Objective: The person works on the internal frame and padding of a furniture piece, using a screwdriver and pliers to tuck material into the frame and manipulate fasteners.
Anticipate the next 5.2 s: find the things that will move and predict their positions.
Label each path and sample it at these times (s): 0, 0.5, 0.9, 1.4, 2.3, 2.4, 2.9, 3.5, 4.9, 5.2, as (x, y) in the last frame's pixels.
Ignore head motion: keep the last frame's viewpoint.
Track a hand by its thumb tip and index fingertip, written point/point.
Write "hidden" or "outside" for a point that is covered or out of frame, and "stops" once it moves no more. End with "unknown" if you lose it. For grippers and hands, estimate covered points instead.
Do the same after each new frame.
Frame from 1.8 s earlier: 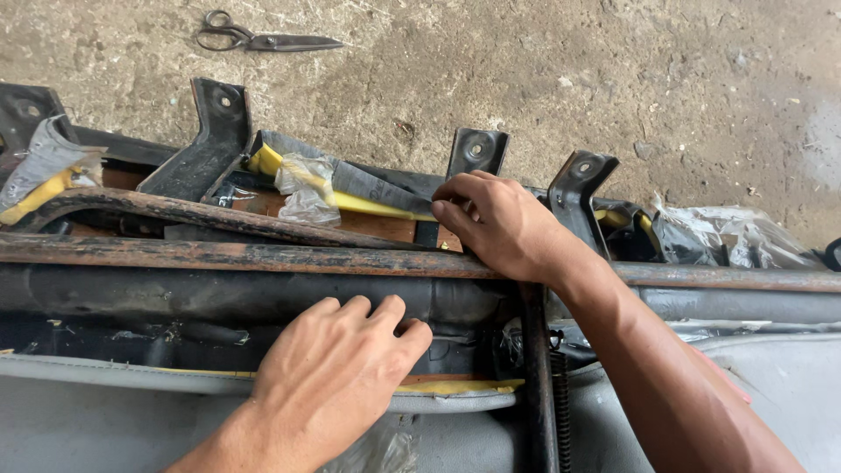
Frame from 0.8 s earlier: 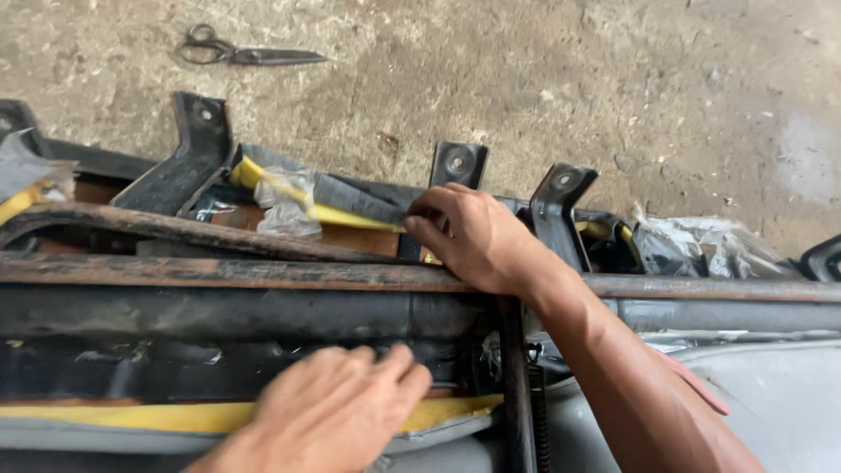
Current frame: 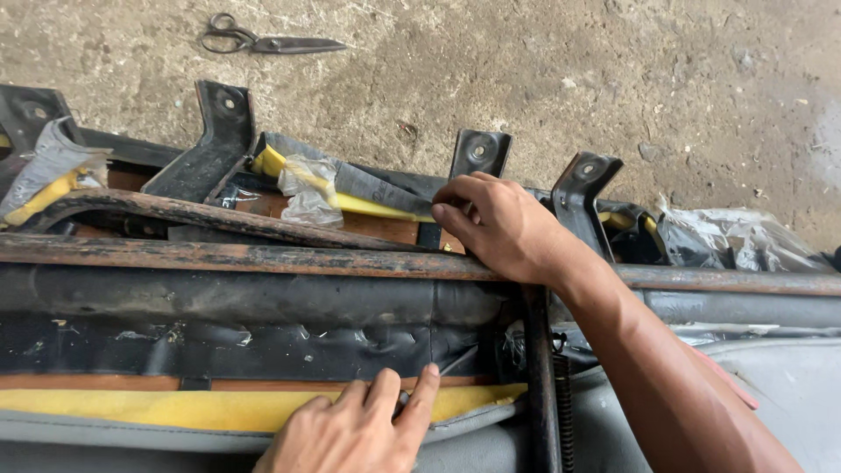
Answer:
screwdriver with black and amber handle: (418, 390) (416, 397) (426, 387) (395, 319) (449, 251) (443, 252) (444, 248) (452, 266) (455, 266) (448, 270)
grey vinyl seat cover with yellow foam lining: (431, 440) (437, 446) (441, 437) (395, 432) stops
left hand: (405, 425)/(422, 364) (406, 428)/(424, 368) (405, 417)/(431, 356) (392, 333)/(380, 275) (462, 237)/(467, 165) (449, 227)/(455, 159) (452, 219)/(450, 202) (450, 226)/(451, 229) (466, 212)/(453, 231) (451, 232)/(449, 230)
right hand: (437, 212)/(443, 205) (441, 211)/(444, 204) (440, 214)/(446, 205) (443, 211)/(446, 204) (449, 202)/(452, 200) (445, 207)/(452, 201) (431, 21)/(408, 36) (348, 136)/(417, 217) (353, 149)/(395, 204) (347, 156)/(397, 206)

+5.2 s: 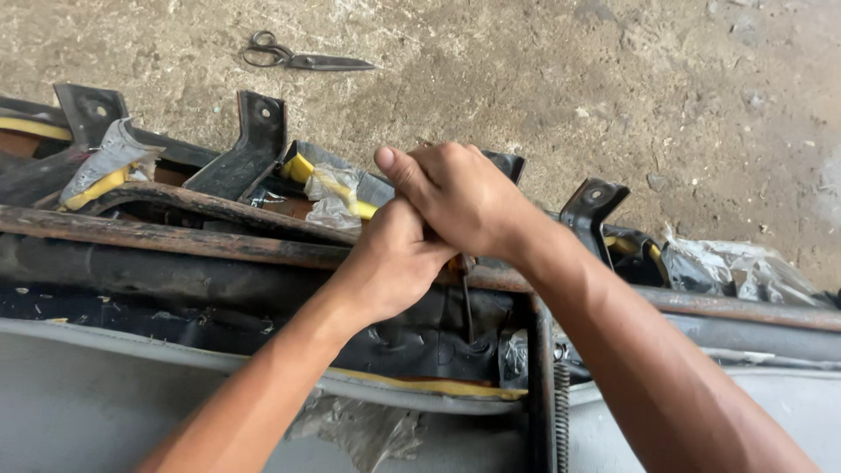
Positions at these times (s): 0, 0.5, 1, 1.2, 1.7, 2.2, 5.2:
screwdriver with black and amber handle: (463, 269) (449, 297) (383, 354) (393, 343) (391, 334) (408, 347) hidden
left hand: (467, 234)/(465, 233) (458, 266)/(444, 258) (371, 378)/(379, 341) (372, 362)/(390, 331) (381, 347)/(391, 325) (390, 356)/(389, 341) unknown
right hand: (378, 159)/(418, 208) (363, 202)/(394, 234) (431, 203)/(446, 218) (433, 204)/(442, 221) (432, 205)/(442, 222) (426, 208)/(441, 219) (429, 216)/(444, 225)

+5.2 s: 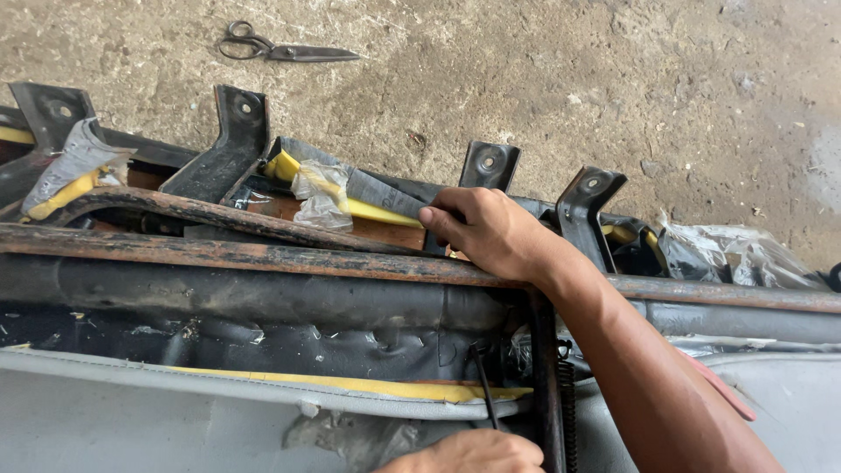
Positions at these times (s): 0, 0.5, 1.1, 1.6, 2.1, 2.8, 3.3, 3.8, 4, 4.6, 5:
screwdriver with black and amber handle: hidden hidden (478, 438) (461, 395) (371, 370) (388, 313) (397, 323) (406, 320) (406, 328) (398, 358) (405, 385)

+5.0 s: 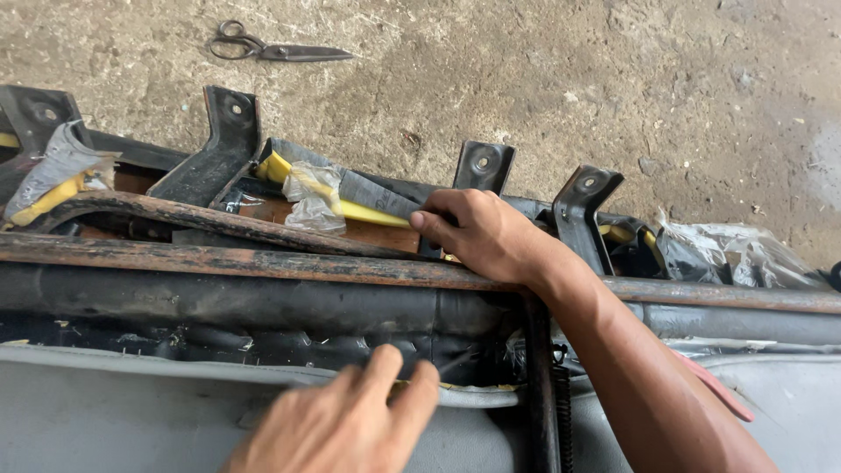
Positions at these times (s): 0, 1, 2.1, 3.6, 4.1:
screwdriver with black and amber handle: (401, 386) (538, 436) (457, 370) (492, 440) (495, 385)
red-handled pliers: (704, 380) (704, 380) (704, 380) (688, 427) (704, 402)
grey vinyl seat cover with yellow foam lining: (440, 426) (440, 426) (483, 423) (416, 433) (420, 417)
left hand: (398, 426)/(403, 378) outside/(552, 468) (484, 444)/(477, 427) (480, 427)/(470, 403) (470, 389)/(470, 361)
right hand: (415, 219)/(433, 226) (486, 216)/(494, 224) (605, 440)/(597, 427) (601, 444)/(635, 403) (589, 390)/(623, 367)

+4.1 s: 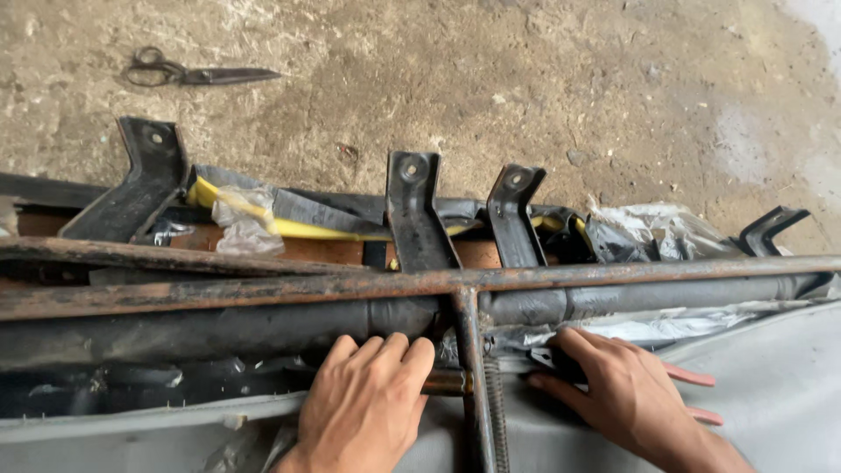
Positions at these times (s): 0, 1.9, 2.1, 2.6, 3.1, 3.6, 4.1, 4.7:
screwdriver with black and amber handle: (444, 382) (442, 430) (510, 391) (674, 297) (645, 330) (620, 359) (617, 375) (683, 369)
red-handled pliers: (631, 376) (581, 355) (581, 355) (612, 357) (700, 296) (265, 387) (264, 366) (264, 366)
grey vinyl seat cover with yellow foam lining: (368, 423) (347, 437) stops
left hand: (421, 388)/(418, 361) outside/(578, 451) (558, 455)/(572, 426) (578, 376)/(573, 338) (665, 295)/(658, 287) (279, 381)/(272, 357) (471, 371)/(456, 347) (527, 355)/(523, 337)
right hand: (537, 377)/(567, 351) (580, 433)/(570, 392) (593, 452)/(586, 412) (678, 318)/(649, 315) (719, 336)/(684, 324) (621, 379)/(621, 349) (628, 402)/(623, 371) (683, 392)/(680, 360)

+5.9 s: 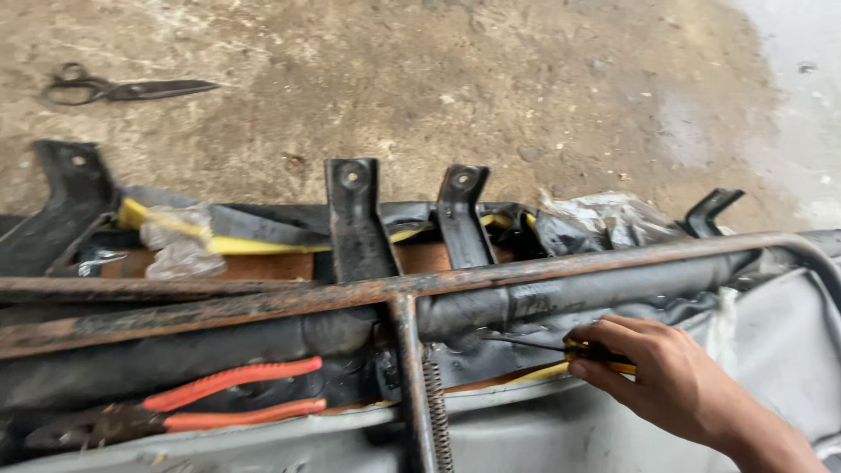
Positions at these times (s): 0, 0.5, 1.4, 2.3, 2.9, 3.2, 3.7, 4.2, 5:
screwdriver with black and amber handle: (573, 349) (587, 345) (546, 353) (497, 341) (490, 351) (492, 346) (494, 365) (557, 332) (544, 332)
long strip of clear plastic: (721, 335) (468, 279) (140, 206) (26, 312) stops
grey vinyl seat cover with yellow foam lining: (282, 451) (282, 451) (282, 451) outside outside outside stops
right hand: (579, 367)/(575, 341) (599, 365)/(592, 329) (559, 366)/(554, 347) (505, 356)/(504, 332) (493, 359)/(521, 363) (492, 367)/(515, 349) (504, 382)/(523, 370) (559, 349)/(562, 324) (545, 350)/(546, 318)

